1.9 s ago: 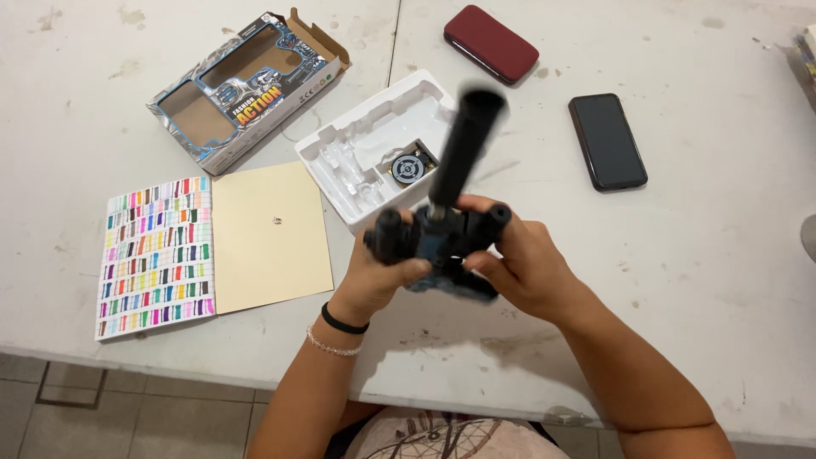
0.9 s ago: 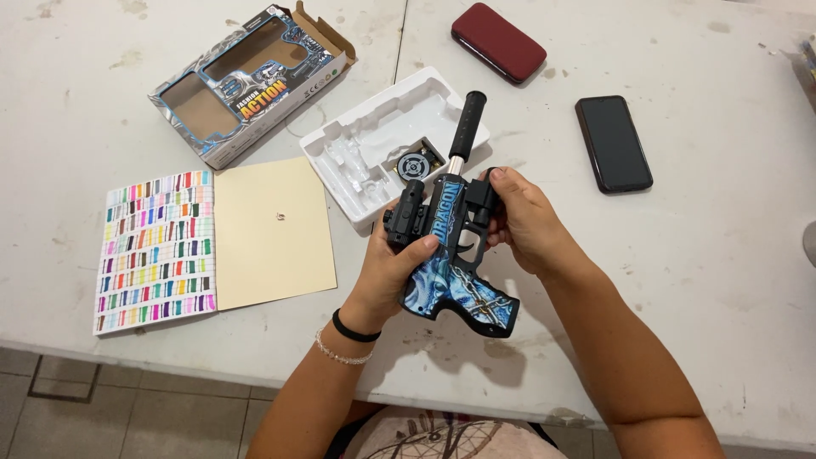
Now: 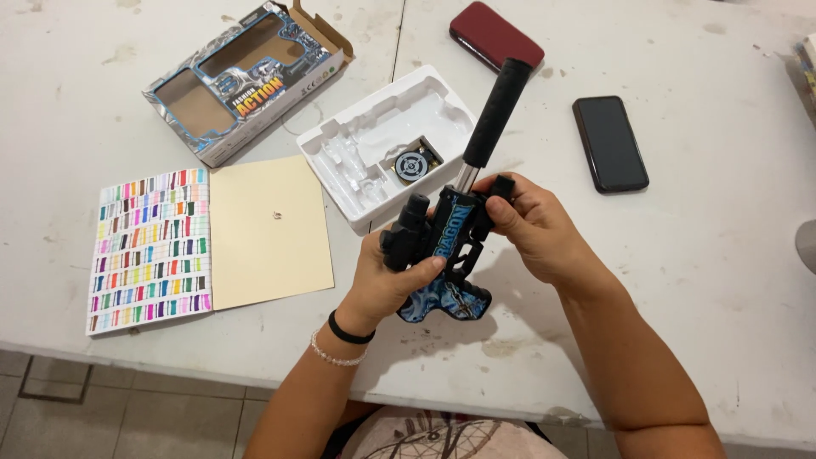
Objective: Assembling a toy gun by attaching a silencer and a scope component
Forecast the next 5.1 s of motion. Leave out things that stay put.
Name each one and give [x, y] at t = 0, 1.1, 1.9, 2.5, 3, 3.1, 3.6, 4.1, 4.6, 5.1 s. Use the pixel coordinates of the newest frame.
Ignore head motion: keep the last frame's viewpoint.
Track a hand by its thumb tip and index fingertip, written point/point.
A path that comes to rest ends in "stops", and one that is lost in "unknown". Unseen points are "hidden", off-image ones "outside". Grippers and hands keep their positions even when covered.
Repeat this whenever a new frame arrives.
black and blue toy gun with silencer and scope: [450, 235] [449, 241] [460, 240] [488, 291] [491, 301] stops
small black laser sight attachment: [493, 201] [503, 202] [487, 219] [446, 260] [448, 268] [447, 269] [448, 269] [444, 270] [444, 270] [449, 276]
left hand: [453, 256]/[427, 261] [445, 273]/[441, 228] [456, 271]/[445, 225] [463, 272]/[451, 226] [462, 258]/[458, 243] [458, 259]/[455, 248] [464, 257]/[464, 261] [458, 254]/[460, 258] [453, 254]/[455, 255] [460, 262]/[460, 261]
right hand: [485, 196]/[469, 185] [498, 210]/[482, 195] [502, 201]/[464, 182] [497, 268]/[488, 233] [489, 277]/[484, 250] [488, 273]/[484, 250] [481, 266]/[478, 253] [478, 268]/[477, 251] [478, 277]/[475, 257] [480, 278]/[476, 259]

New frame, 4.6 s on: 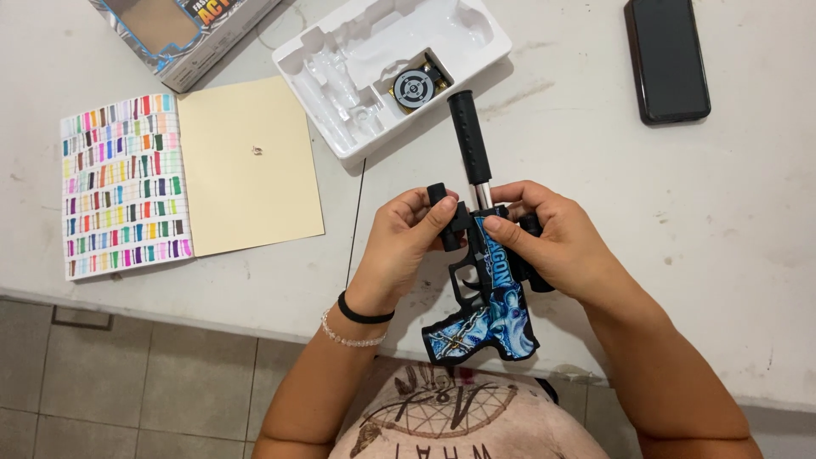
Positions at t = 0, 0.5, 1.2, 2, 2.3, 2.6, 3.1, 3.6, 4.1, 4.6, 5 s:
black and blue toy gun with silencer and scope: [495, 252] [498, 253] [491, 252] [498, 256] [495, 263] [490, 265] [489, 270] [490, 285] [501, 278] stops
small black laser sight attachment: [445, 215] [450, 223] [448, 223] [448, 218] [443, 228] [437, 231] [431, 229] [443, 230] [427, 232] [438, 230] [432, 227]
left hand: [455, 197]/[459, 198] [463, 207]/[463, 205] [468, 210]/[466, 209] [475, 237]/[472, 208] [470, 247]/[465, 217] [462, 237]/[461, 220] [452, 238]/[453, 217] [449, 224]/[457, 225] [428, 207]/[438, 229] [430, 204]/[458, 217] [431, 202]/[440, 222]
right hand: [484, 225]/[482, 201] [487, 226]/[483, 202] [484, 221]/[485, 201] [502, 236]/[505, 200] [497, 238]/[502, 204] [490, 244]/[492, 209] [489, 257]/[492, 218] [487, 264]/[481, 227] [498, 239]/[482, 216] [497, 233]/[480, 208] [497, 234]/[482, 208]

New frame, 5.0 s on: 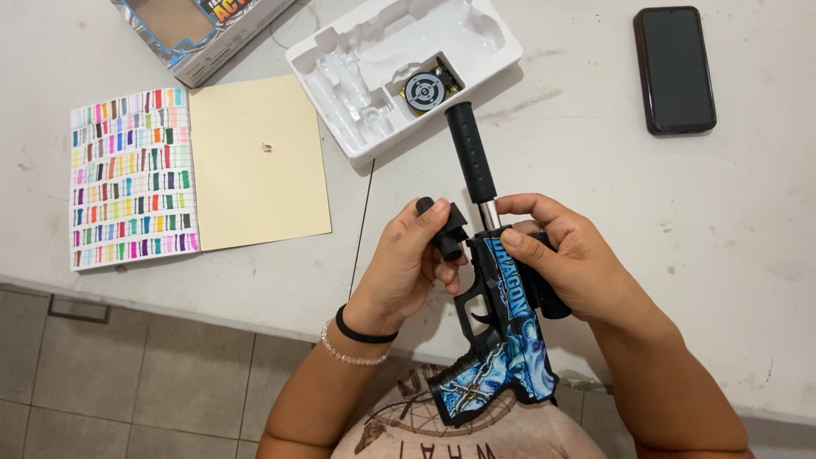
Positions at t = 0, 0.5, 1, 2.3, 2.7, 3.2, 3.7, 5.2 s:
black and blue toy gun with silencer and scope: [507, 280] [507, 277] [505, 278] [503, 282] [502, 281] [489, 274] [486, 262] [490, 262]
left hand: [441, 203]/[449, 224] [460, 206]/[450, 225] [461, 215]/[449, 225] [460, 223]/[448, 230] [459, 220]/[447, 225] [448, 215]/[444, 227] [451, 208]/[448, 221] [460, 229]/[453, 239]
right hand: [506, 237]/[491, 211] [505, 235]/[489, 209] [503, 235]/[486, 210] [499, 242]/[480, 220] [496, 240]/[481, 222] [482, 235]/[471, 220] [480, 224]/[472, 213] [481, 226]/[472, 212]

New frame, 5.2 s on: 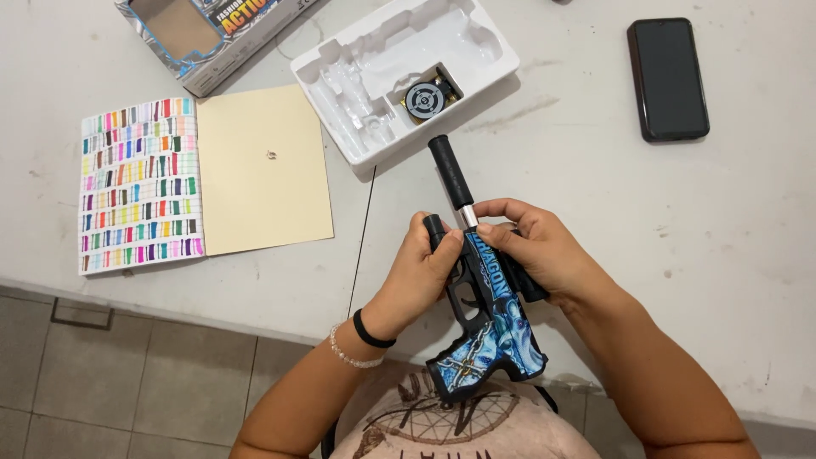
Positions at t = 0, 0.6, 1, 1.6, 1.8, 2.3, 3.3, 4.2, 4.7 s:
black and blue toy gun with silencer and scope: [488, 266] [482, 248] [455, 239] [472, 264] [478, 278] [488, 273] [514, 243] [522, 255] [522, 278]
small black laser sight attachment: [441, 242] [427, 222] [399, 222] [404, 238] [394, 251] [403, 244] [496, 217] [519, 231] [484, 285]
left hand: [459, 234]/[452, 244] [437, 207]/[437, 214] [408, 207]/[404, 216] [426, 239]/[421, 229] [420, 273]/[424, 247] [398, 262]/[449, 235] [477, 300]/[449, 241] [484, 279]/[463, 218] [460, 336]/[461, 274]
right hand: [480, 232]/[471, 218] [564, 192]/[481, 192] [553, 359]/[472, 241] [501, 318]/[465, 301] [512, 331]/[516, 254] [510, 312]/[513, 263] [546, 266]/[495, 261] [558, 288]/[519, 287] [552, 302]/[502, 286]

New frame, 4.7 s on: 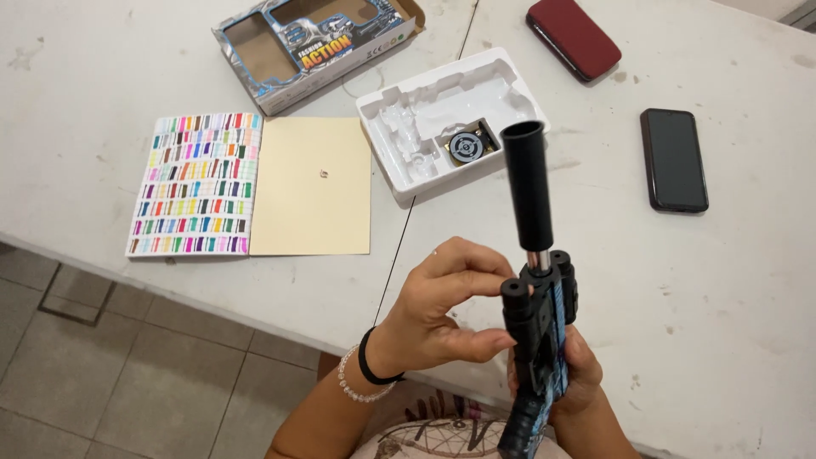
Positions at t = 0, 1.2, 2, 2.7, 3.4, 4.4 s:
black and blue toy gun with silencer and scope: [543, 314] [506, 360] [462, 311] [503, 293] [503, 289] [532, 245]
small black laser sight attachment: [518, 310] [476, 323] [446, 261] [451, 276] [458, 263] [559, 203]
left hand: [513, 340]/[515, 288] [455, 306]/[473, 298] [433, 242]/[450, 244] [378, 163]/[409, 180] [406, 162]/[437, 178] [493, 281]/[477, 276]
right hand: [571, 338]/[523, 319] [541, 354]/[537, 345] [541, 350]/[534, 337] [532, 343]/[536, 316] [529, 345]/[534, 316] [564, 285]/[541, 276]

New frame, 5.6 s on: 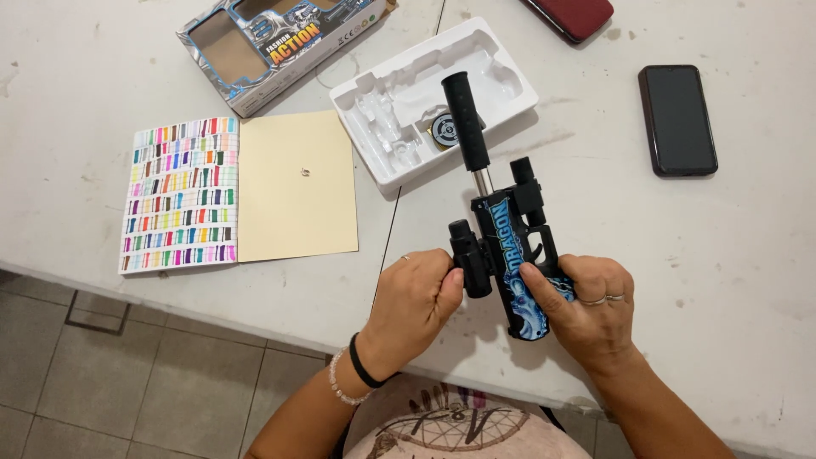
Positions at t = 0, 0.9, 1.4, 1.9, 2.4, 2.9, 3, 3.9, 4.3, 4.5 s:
black and blue toy gun with silencer and scope: [502, 237] [510, 235] [515, 234] [515, 263] [526, 248] [523, 248] [523, 246] [565, 256] [573, 254] [573, 251]
small black laser sight attachment: [527, 189] [533, 188] [518, 187] [497, 216] [477, 243] [477, 241] [476, 241] [515, 261] [517, 257] [518, 252]
left hand: [459, 271]/[446, 288] [466, 286]/[465, 263] [488, 289]/[480, 293] [571, 350]/[590, 339] [410, 143]/[403, 124] [429, 142]/[449, 148] [428, 143]/[451, 149] [309, 142]/[423, 109] [377, 142]/[461, 134] [437, 160]/[466, 147]
right hand: [553, 277]/[519, 265] [554, 276]/[526, 262] [534, 281]/[548, 253] [548, 276]/[557, 295] [542, 303]/[521, 280] [537, 301]/[519, 278] [536, 301]/[523, 283] [604, 307]/[584, 269] [607, 304]/[580, 265] [608, 301]/[573, 270]

